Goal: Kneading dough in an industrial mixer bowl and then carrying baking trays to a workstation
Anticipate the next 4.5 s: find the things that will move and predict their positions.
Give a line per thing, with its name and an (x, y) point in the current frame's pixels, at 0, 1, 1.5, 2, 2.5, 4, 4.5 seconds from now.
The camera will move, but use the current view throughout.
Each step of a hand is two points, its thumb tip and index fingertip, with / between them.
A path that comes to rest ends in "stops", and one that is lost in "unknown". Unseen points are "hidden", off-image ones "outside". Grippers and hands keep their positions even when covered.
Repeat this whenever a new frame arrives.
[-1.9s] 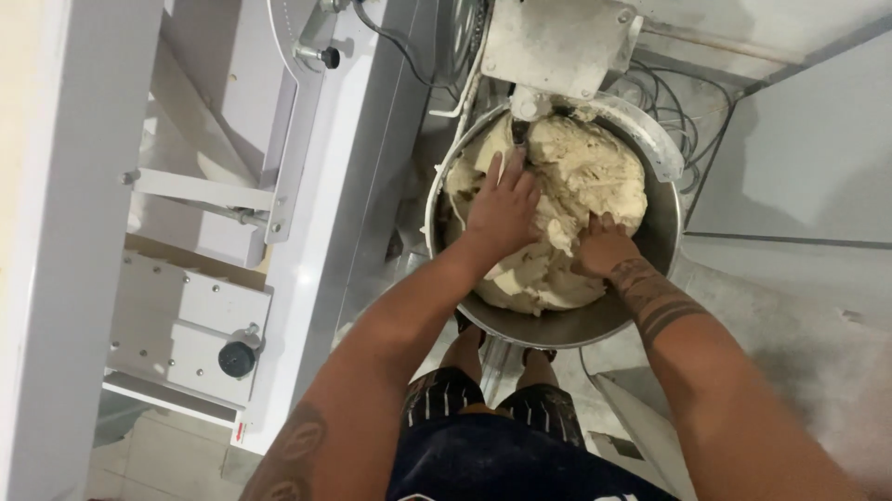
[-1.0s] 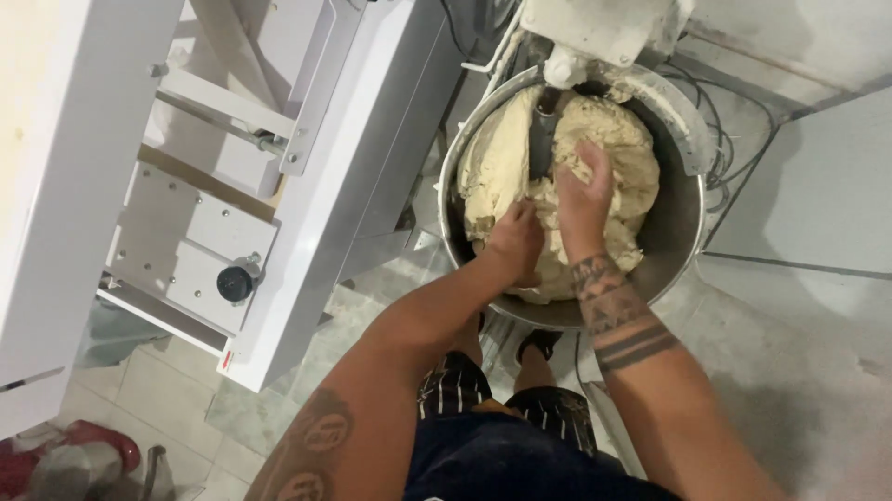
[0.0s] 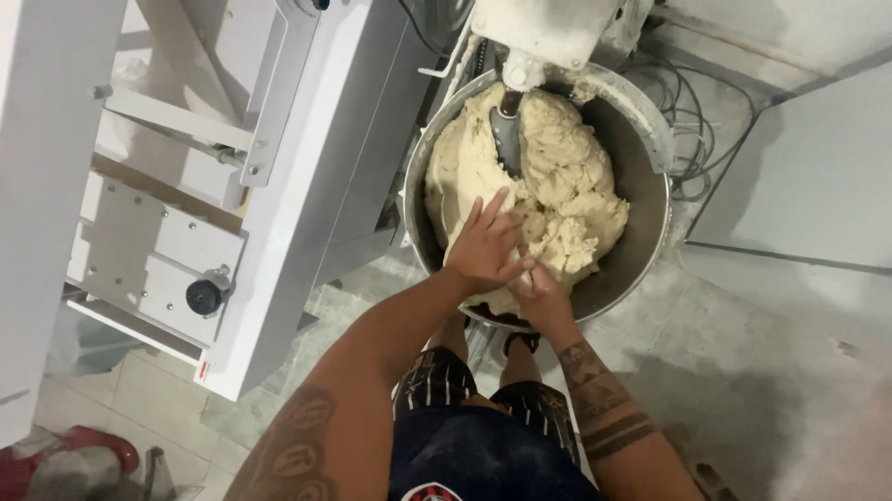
pale bread dough: (530, 195) (512, 188) (532, 202) (534, 201) (539, 206) (539, 190) (537, 192)
left hand: (534, 263)/(516, 245) (571, 251)/(556, 251) (519, 229)/(503, 216) (548, 267)/(531, 253) (597, 260)/(577, 256) (540, 282)/(520, 250) (542, 267)/(538, 267)
right hand: (507, 277)/(521, 277) (573, 209)/(583, 205) (579, 229)/(562, 262) (560, 194)/(568, 237) (577, 193)/(589, 207) (588, 198)/(603, 168) (594, 179)/(582, 142)

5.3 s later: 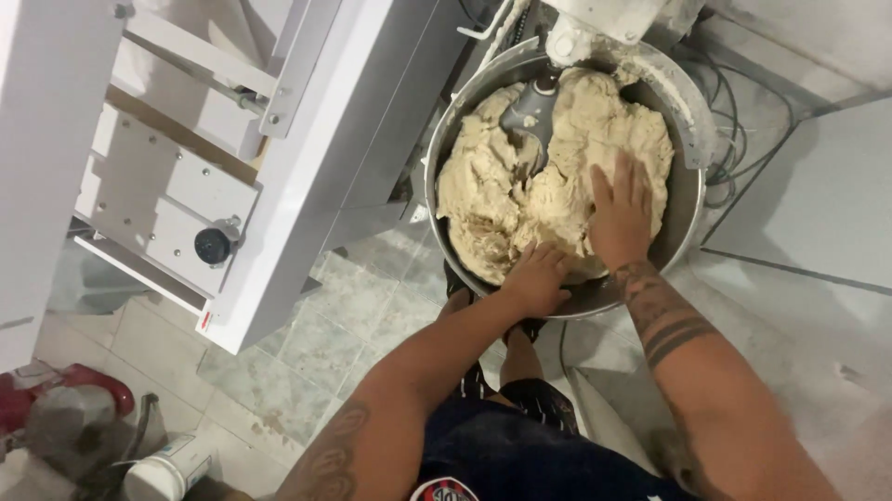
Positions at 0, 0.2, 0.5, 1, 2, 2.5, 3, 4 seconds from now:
left hand: (572, 296)/(572, 260) (529, 273)/(543, 234) (508, 244)/(510, 238) (566, 271)/(551, 239) (517, 249)/(524, 231) (526, 215)/(523, 213) (543, 228)/(539, 224) (550, 263)/(515, 226)
right hand: (595, 205)/(594, 166) (564, 273)/(585, 214) (572, 277)/(582, 212) (584, 232)/(580, 206) (513, 290)/(580, 238) (570, 226)/(571, 240) (574, 218)/(588, 225) (521, 277)/(542, 252)

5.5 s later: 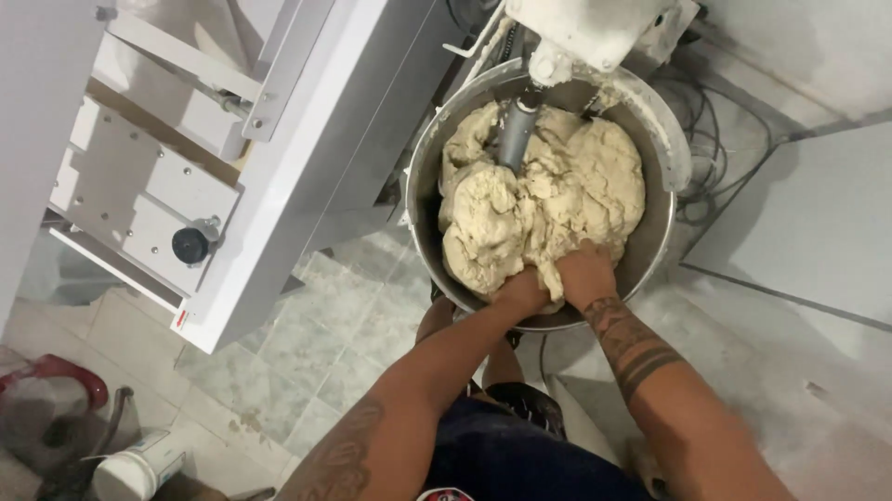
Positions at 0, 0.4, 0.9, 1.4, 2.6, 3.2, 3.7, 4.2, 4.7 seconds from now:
left hand: (552, 292)/(535, 278) (546, 265)/(549, 226) (485, 312)/(483, 248) (515, 286)/(498, 256) (546, 278)/(528, 246) (494, 284)/(486, 251) (505, 285)/(501, 268) (499, 289)/(509, 279) (537, 316)/(547, 287)
right hand: (565, 268)/(567, 274) (561, 298)/(563, 263) (540, 246)/(555, 258) (550, 234)/(560, 249) (587, 219)/(587, 226) (522, 245)/(537, 264) (515, 220)/(547, 243) (530, 221)/(554, 232) (568, 276)/(568, 237)

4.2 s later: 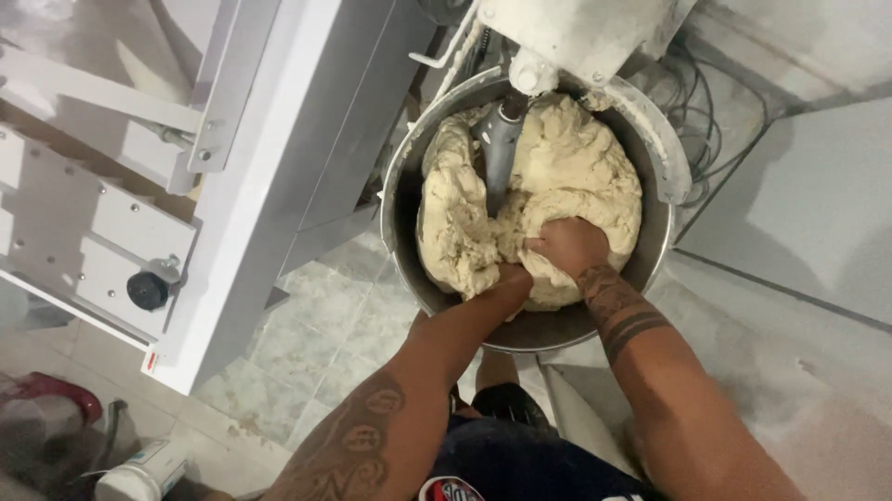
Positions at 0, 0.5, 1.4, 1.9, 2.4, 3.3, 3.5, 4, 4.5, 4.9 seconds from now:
pale bread dough: (530, 205) (530, 213) (528, 200) (518, 197) (520, 226) (528, 196) (529, 205) (524, 193) (524, 196) (518, 205)
left hand: (498, 301)/(508, 288) (542, 345)/(551, 314) (549, 282)/(547, 276) (563, 275)/(562, 267) (514, 234)/(501, 191) (478, 265)/(475, 260) (494, 278)/(489, 279) (516, 290)/(521, 278) (555, 324)/(552, 291) (503, 263)/(486, 209)
right hand: (529, 241)/(555, 250) (572, 299)/(570, 259) (570, 245)/(538, 215) (563, 220)/(541, 213) (527, 321)/(569, 287) (523, 279)/(562, 229) (529, 260)/(565, 221) (555, 208)/(567, 187) (554, 208)/(566, 183) (568, 224)/(567, 188)

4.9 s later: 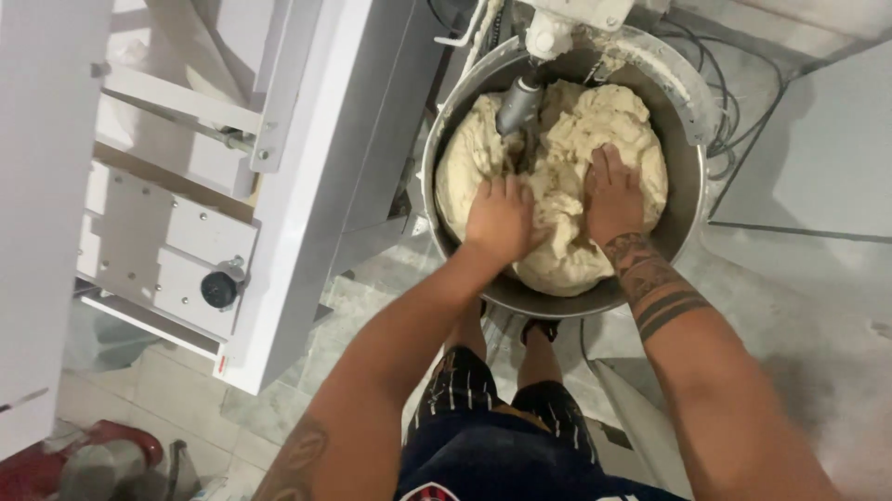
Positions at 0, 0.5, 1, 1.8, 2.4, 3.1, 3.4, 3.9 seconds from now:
left hand: (547, 242)/(523, 193) (556, 293)/(534, 273) (606, 272)/(586, 279) (612, 274)/(603, 264) (575, 286)/(571, 240) (596, 320)/(558, 269) (601, 299)/(567, 260) (581, 297)/(581, 280)
right hand: (604, 202)/(598, 167) (572, 213)/(580, 255) (576, 211)/(588, 231) (575, 196)/(589, 209) (589, 296)/(599, 256) (579, 295)/(595, 236) (581, 250)/(589, 221) (593, 226)/(597, 207)

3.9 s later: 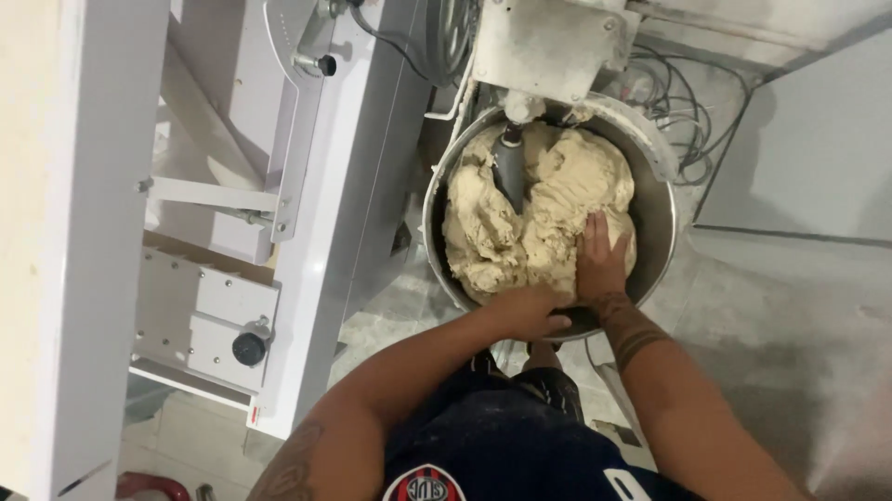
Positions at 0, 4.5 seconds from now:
left hand: (573, 323)/(572, 304) outside
right hand: (578, 249)/(580, 232) outside

